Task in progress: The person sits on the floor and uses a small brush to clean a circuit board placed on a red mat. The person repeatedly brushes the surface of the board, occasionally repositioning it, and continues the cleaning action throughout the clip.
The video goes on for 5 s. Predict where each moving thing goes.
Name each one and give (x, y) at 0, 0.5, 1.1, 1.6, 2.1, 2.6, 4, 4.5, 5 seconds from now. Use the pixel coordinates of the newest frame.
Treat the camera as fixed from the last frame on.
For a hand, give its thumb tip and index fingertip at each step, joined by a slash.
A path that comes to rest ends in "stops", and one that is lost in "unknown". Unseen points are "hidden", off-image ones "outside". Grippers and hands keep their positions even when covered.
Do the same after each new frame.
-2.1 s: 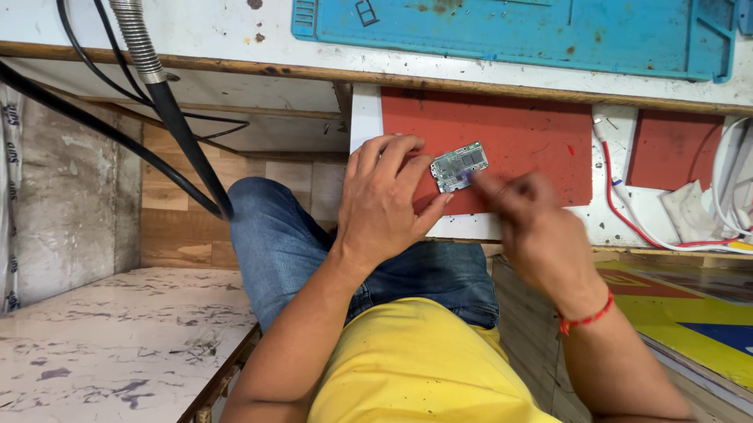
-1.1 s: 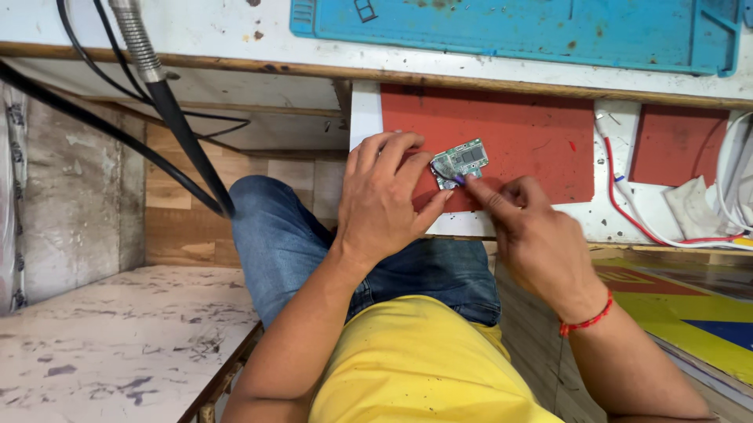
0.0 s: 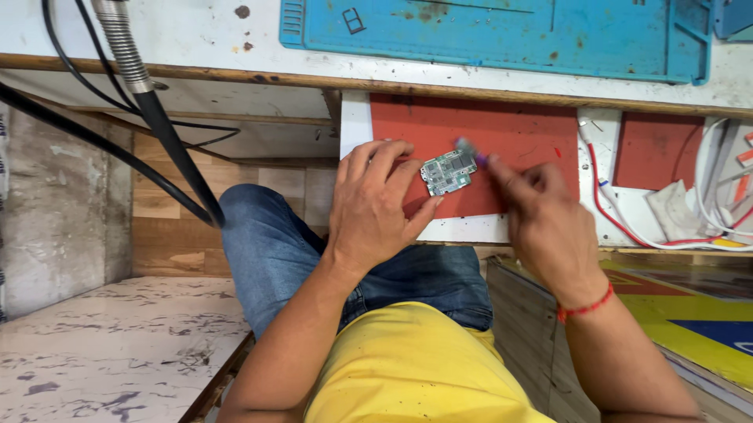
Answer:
purple and teal toothbrush: (484, 161) (480, 161) (477, 168) (478, 168) (478, 161) (476, 162) (475, 175) (421, 174) (411, 197)
left hand: (433, 204)/(418, 164) (435, 204)/(418, 164) (435, 204)/(420, 164) (435, 203)/(419, 165) (438, 202)/(420, 165) (436, 201)/(418, 164) (460, 207)/(443, 174) (412, 178)/(432, 190) (391, 230)/(408, 194)
right hand: (515, 204)/(491, 165) (513, 203)/(490, 165) (511, 207)/(485, 167) (510, 208)/(487, 167) (510, 205)/(488, 166) (509, 208)/(486, 164) (492, 200)/(488, 169) (437, 156)/(421, 116) (462, 182)/(454, 148)

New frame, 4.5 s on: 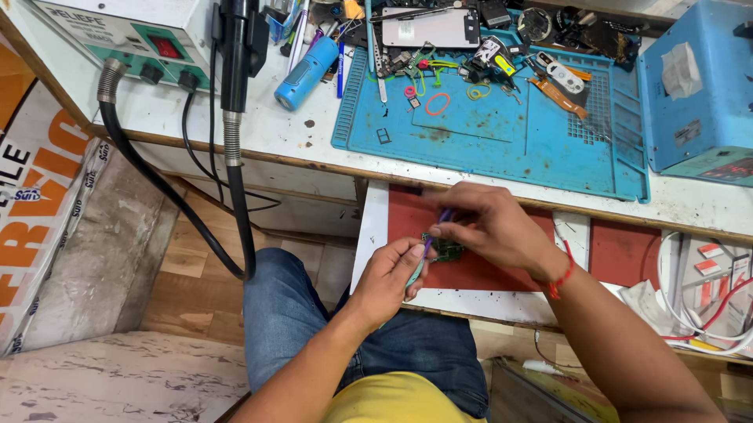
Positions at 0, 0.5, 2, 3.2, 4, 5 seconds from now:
purple and teal toothbrush: (426, 249) (417, 267) (408, 274) (400, 260) (402, 267) (409, 267)
small green circuit board: (445, 247) (439, 249) (427, 242) (432, 244) stops
left hand: (419, 252)/(434, 263) (399, 292)/(415, 264) (397, 298)/(404, 270) (383, 292)/(395, 267) (391, 295)/(394, 262) (392, 296)/(404, 272)
right hand: (438, 236)/(429, 207) (457, 260)/(452, 233) (442, 259)/(449, 231) (446, 260)/(437, 230) (452, 265)/(446, 232) (454, 262)/(442, 233)

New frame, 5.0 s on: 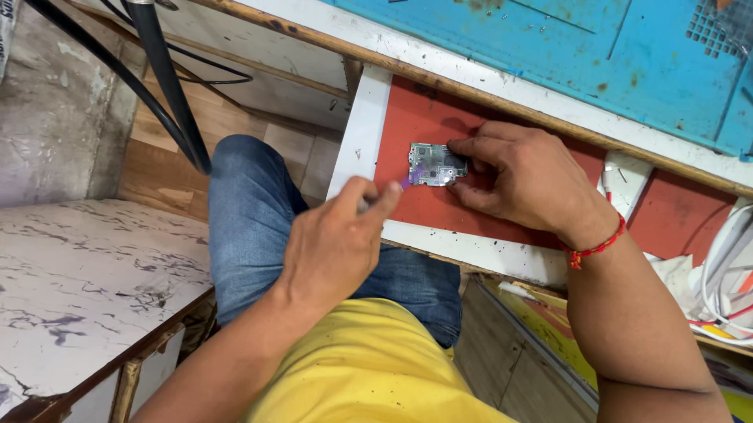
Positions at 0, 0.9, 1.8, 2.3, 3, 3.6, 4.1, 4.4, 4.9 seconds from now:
purple and teal toothbrush: (399, 187) (400, 191) (391, 186) (392, 182) (392, 180) (395, 185) (385, 167) (404, 196) (408, 202)
left hand: (371, 220)/(392, 193) (379, 212)/(396, 193) (366, 213)/(385, 190) (367, 216)/(388, 188) (365, 213)/(388, 188) (365, 211)/(391, 186) (355, 208)/(378, 179) (374, 218)/(402, 199) (373, 219)/(400, 197)

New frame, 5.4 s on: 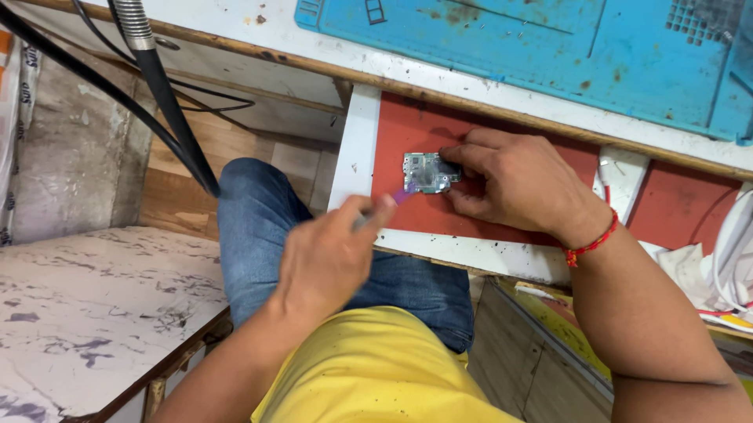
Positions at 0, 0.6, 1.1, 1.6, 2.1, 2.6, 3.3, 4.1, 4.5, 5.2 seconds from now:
purple and teal toothbrush: (395, 200) (405, 205) (403, 206) (400, 204) (388, 185) (389, 195) (380, 205) (408, 210) (382, 185) (392, 193)
small green circuit board: (432, 173) (429, 169) (430, 172) (431, 172) (434, 172) (432, 182) (439, 188) (444, 188) (444, 187) (441, 182)
left hand: (362, 226)/(389, 201) (372, 237)/(397, 207) (375, 230)/(396, 201) (368, 230)/(391, 206) (363, 226)/(384, 195) (363, 240)/(383, 206) (371, 201)/(360, 200) (372, 225)/(396, 200) (359, 223)/(386, 202) (368, 232)/(395, 205)
right hand: (454, 196)/(448, 154) (449, 198)/(447, 157) (454, 197)/(448, 156) (452, 196)/(448, 156) (455, 194)/(448, 155) (449, 211)/(445, 171) (463, 211)/(457, 180) (466, 211)/(458, 175) (462, 214)/(454, 174) (460, 204)/(452, 169)

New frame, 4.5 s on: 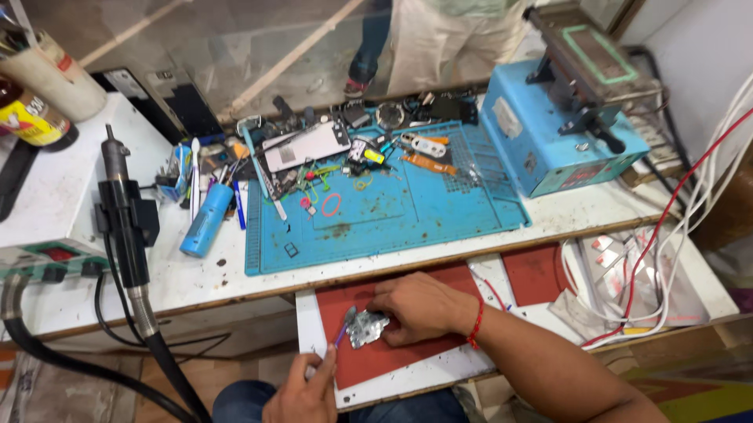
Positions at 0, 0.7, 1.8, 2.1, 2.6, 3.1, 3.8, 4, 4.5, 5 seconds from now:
purple and teal toothbrush: (337, 342) (341, 346) (342, 363) (336, 354) (338, 343) (351, 352) (402, 311) (391, 292) (382, 304) (374, 322)
small green circuit board: (367, 327) (363, 324) (369, 324) (369, 323) (359, 318) (355, 321) (349, 317) (355, 317) stops
left hand: (331, 381)/(344, 353) (336, 384)/(346, 353) (330, 388)/(338, 371) (332, 382)/(338, 367) (328, 380)/(337, 349) (334, 387)/(343, 355) (364, 366)/(360, 358) (363, 339)/(337, 307) stops
right hand: (390, 338)/(374, 313) (385, 332)/(371, 311) (391, 342)/(381, 315) (393, 340)/(382, 315) (380, 333)/(365, 309) (376, 327)/(362, 303) (408, 320)/(400, 308) (410, 321)/(389, 292) (413, 334)/(382, 305) (413, 339)/(380, 308)

